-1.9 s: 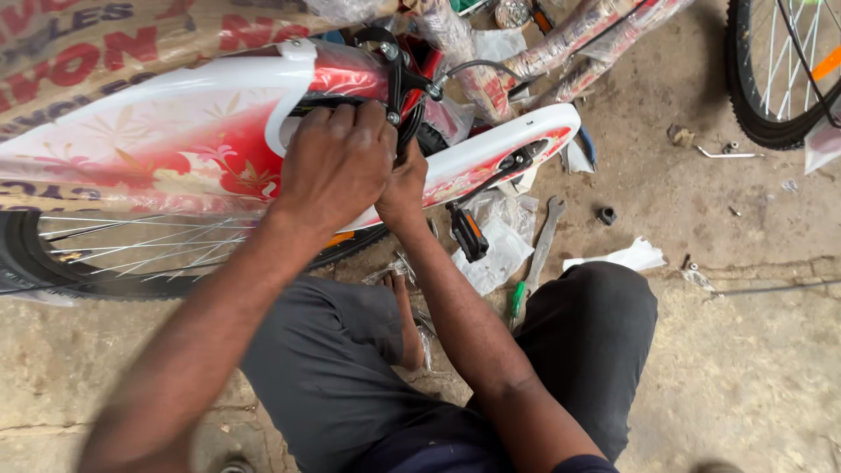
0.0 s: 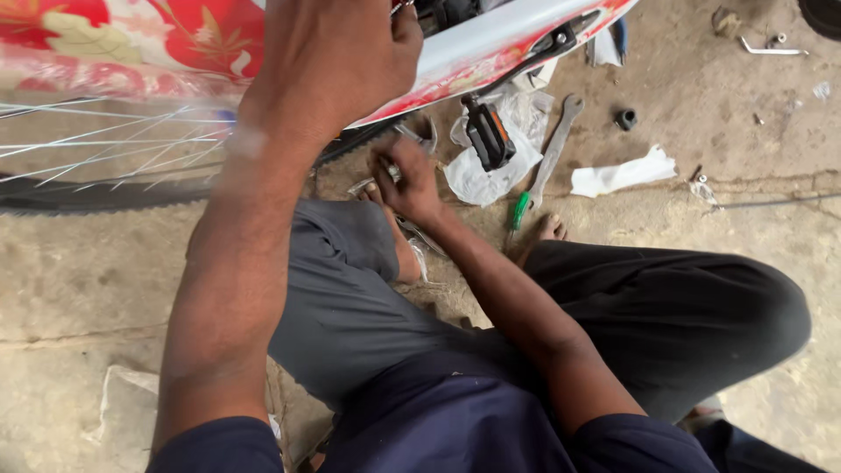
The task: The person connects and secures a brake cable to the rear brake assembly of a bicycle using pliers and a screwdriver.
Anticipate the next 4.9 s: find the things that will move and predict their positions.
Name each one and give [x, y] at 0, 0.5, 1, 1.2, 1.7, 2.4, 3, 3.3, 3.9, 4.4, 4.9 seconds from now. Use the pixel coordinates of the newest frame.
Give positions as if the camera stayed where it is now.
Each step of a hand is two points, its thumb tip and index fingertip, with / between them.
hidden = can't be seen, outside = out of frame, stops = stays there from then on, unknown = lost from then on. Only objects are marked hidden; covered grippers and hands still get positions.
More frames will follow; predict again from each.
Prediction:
steel pliers: [420, 236] [411, 237] [354, 124] [354, 93] [334, 74] [337, 67] [349, 58] [347, 63] [354, 86] [362, 114] [362, 84]
right hand: [373, 170]/[378, 158] [423, 254]/[423, 228] [353, 183]/[342, 166] [341, 152]/[334, 125] [312, 146]/[294, 121] [307, 105]/[307, 130] [314, 105]/[309, 120] [320, 103]/[298, 118] [310, 118]/[311, 123] [315, 121]/[318, 135] [320, 106]/[309, 116]

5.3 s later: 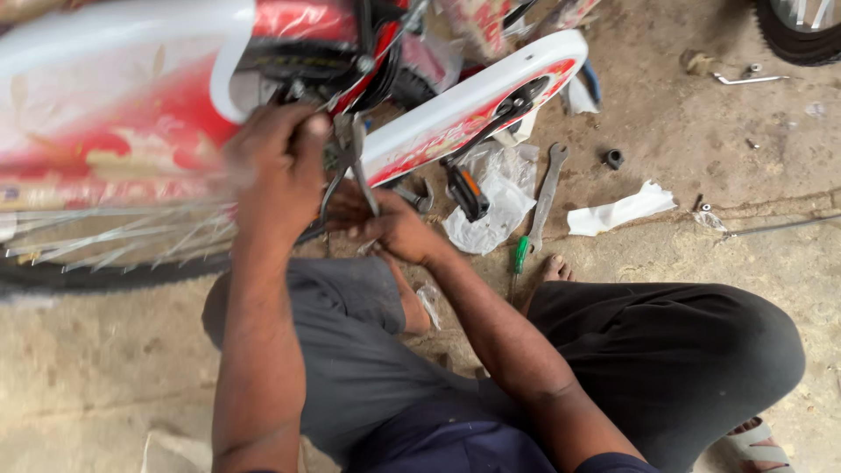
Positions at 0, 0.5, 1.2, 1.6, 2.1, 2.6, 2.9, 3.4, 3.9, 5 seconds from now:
steel pliers: [351, 160] [360, 161] [361, 134] [355, 151] [333, 136] [345, 139] [342, 139] [338, 142] [346, 143] [332, 161]
brake cable: [414, 13] [428, 5] [434, 10] [427, 13] [414, 9] [432, 18] [429, 21] [408, 12] [426, 13] [426, 11]
left hand: [316, 116]/[308, 111] [360, 138]/[323, 108] [372, 136]/[332, 99] [365, 140]/[329, 97] [357, 131]/[327, 95] [365, 140]/[344, 97] [369, 147]/[345, 98] [367, 134]/[337, 96] [378, 151]/[351, 96] [370, 122]/[357, 52]
right hand: [356, 234]/[327, 180] [375, 225]/[333, 191] [362, 218]/[335, 174] [348, 223]/[320, 187] [325, 246]/[293, 213] [320, 229]/[294, 225] [312, 231]/[299, 229] [349, 226]/[301, 201] [339, 190]/[297, 205] [340, 248]/[289, 204]

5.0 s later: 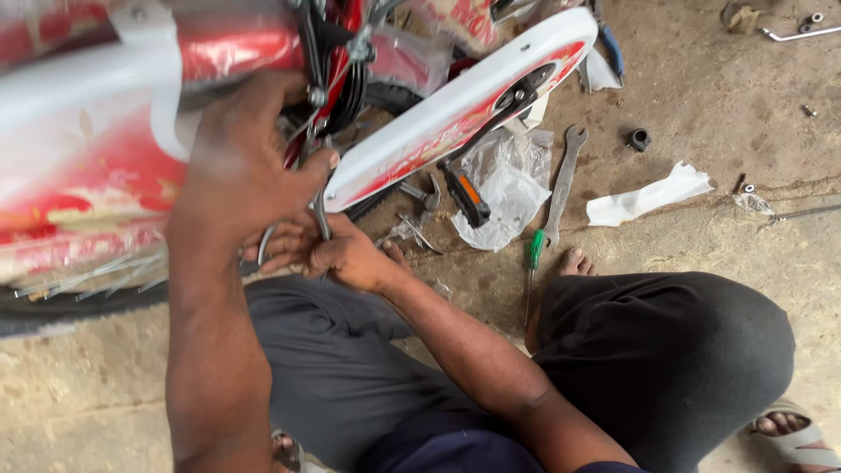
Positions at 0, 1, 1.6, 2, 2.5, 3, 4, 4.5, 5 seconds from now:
steel pliers: [307, 184] [290, 179] [201, 244] [307, 204] [369, 252] [427, 288] [451, 292] stops
brake cable: [368, 29] [373, 38] [391, 38] [386, 37] hidden hidden hidden hidden hidden
left hand: [329, 151]/[304, 81] [325, 174]/[304, 90] [326, 170]/[313, 96] [317, 158]/[291, 136] [335, 156]/[312, 141] [335, 152]/[318, 135] [327, 181]/[293, 157] [338, 164]/[304, 115] [301, 167]/[310, 132]
right hand: [322, 273]/[267, 232] [314, 270]/[256, 217] [288, 210]/[258, 221] [320, 220]/[307, 210] [391, 255]/[392, 253] [455, 286]/[452, 286] [533, 213]/[534, 203] [536, 205]/[538, 205] [582, 173]/[586, 174]

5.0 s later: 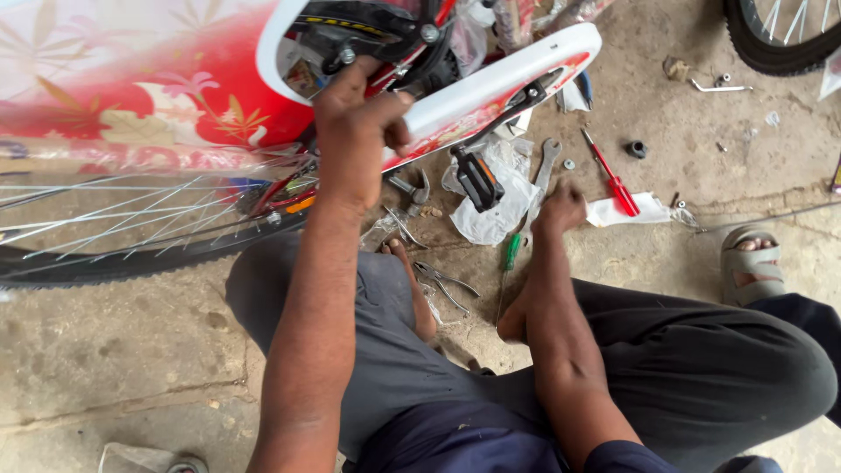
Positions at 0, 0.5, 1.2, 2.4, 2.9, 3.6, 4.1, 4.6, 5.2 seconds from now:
brake cable: hidden hidden outside [525, 13] hidden hidden hidden outside outside
left hand: [399, 92]/[404, 65] [401, 45]/[407, 74] [403, 66]/[405, 71] [427, 129]/[400, 62] [430, 99]/[419, 80] [378, 113]/[335, 104] [384, 87]/[367, 55] [418, 99]/[383, 32] [403, 89]/[409, 82]
right hand: [565, 177]/[567, 179] [442, 83]/[447, 73] [436, 76]/[441, 69] [431, 100]/[439, 91] [465, 178]/[462, 166] [507, 263]/[504, 252] [494, 260]/[496, 250] [489, 257]/[490, 247] [442, 293]/[438, 274]

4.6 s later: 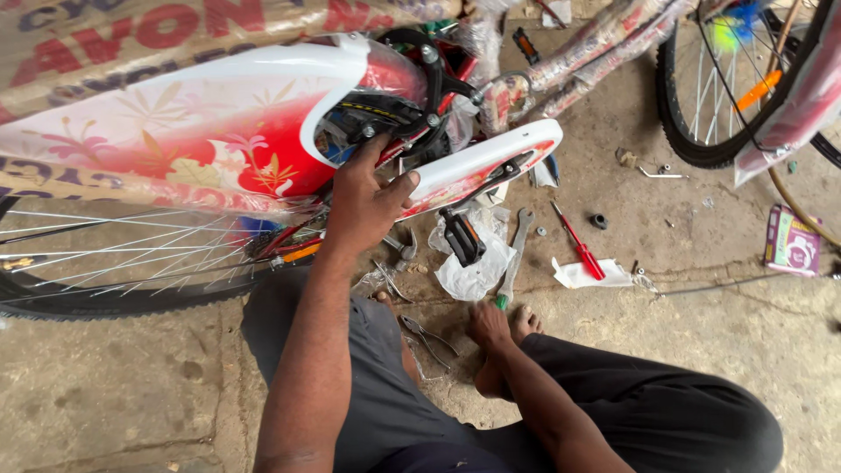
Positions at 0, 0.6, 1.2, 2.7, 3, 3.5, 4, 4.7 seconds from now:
steel pliers: [423, 338] [425, 337] [438, 342] [503, 186] [521, 170] [507, 173] [513, 182] [517, 198]
brake cable: [484, 88] [484, 88] [484, 88] [495, 114] [501, 119] [486, 124] [488, 127] [484, 132]
left hand: [416, 175]/[391, 127] [405, 168]/[409, 163] [423, 159]/[423, 163] [409, 174]/[412, 188] [413, 178]/[412, 199] [398, 187]/[399, 201] stops
right hand: [472, 319]/[473, 310] [427, 354]/[423, 335] [432, 344]/[445, 326] [443, 279]/[411, 247] [456, 276]/[417, 240] [460, 295]/[407, 252] [441, 252]/[406, 242] [437, 250]/[405, 259]

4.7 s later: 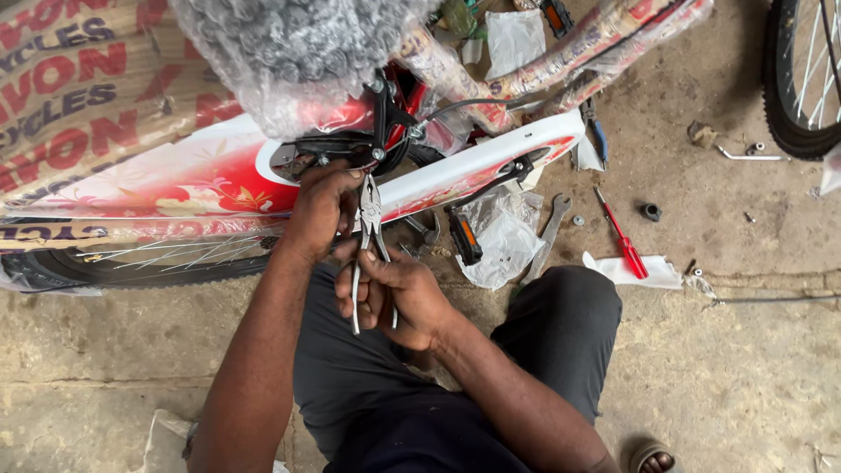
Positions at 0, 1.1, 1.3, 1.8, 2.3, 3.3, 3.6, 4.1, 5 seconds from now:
left hand: [353, 175]/[356, 192] [353, 184]/[360, 196] [354, 182]/[358, 195] [355, 182]/[354, 194] [352, 179]/[361, 194] [354, 179]/[358, 193] [353, 176]/[359, 191] [351, 179]/[354, 194] [367, 209]/[377, 196]
right hand: [368, 247]/[340, 253] [351, 266]/[331, 251] [356, 294]/[328, 249] [365, 240]/[332, 245] [348, 255]/[331, 265] [364, 221]/[329, 252] [344, 256]/[347, 267] [353, 262]/[342, 249] [363, 261]/[334, 251]

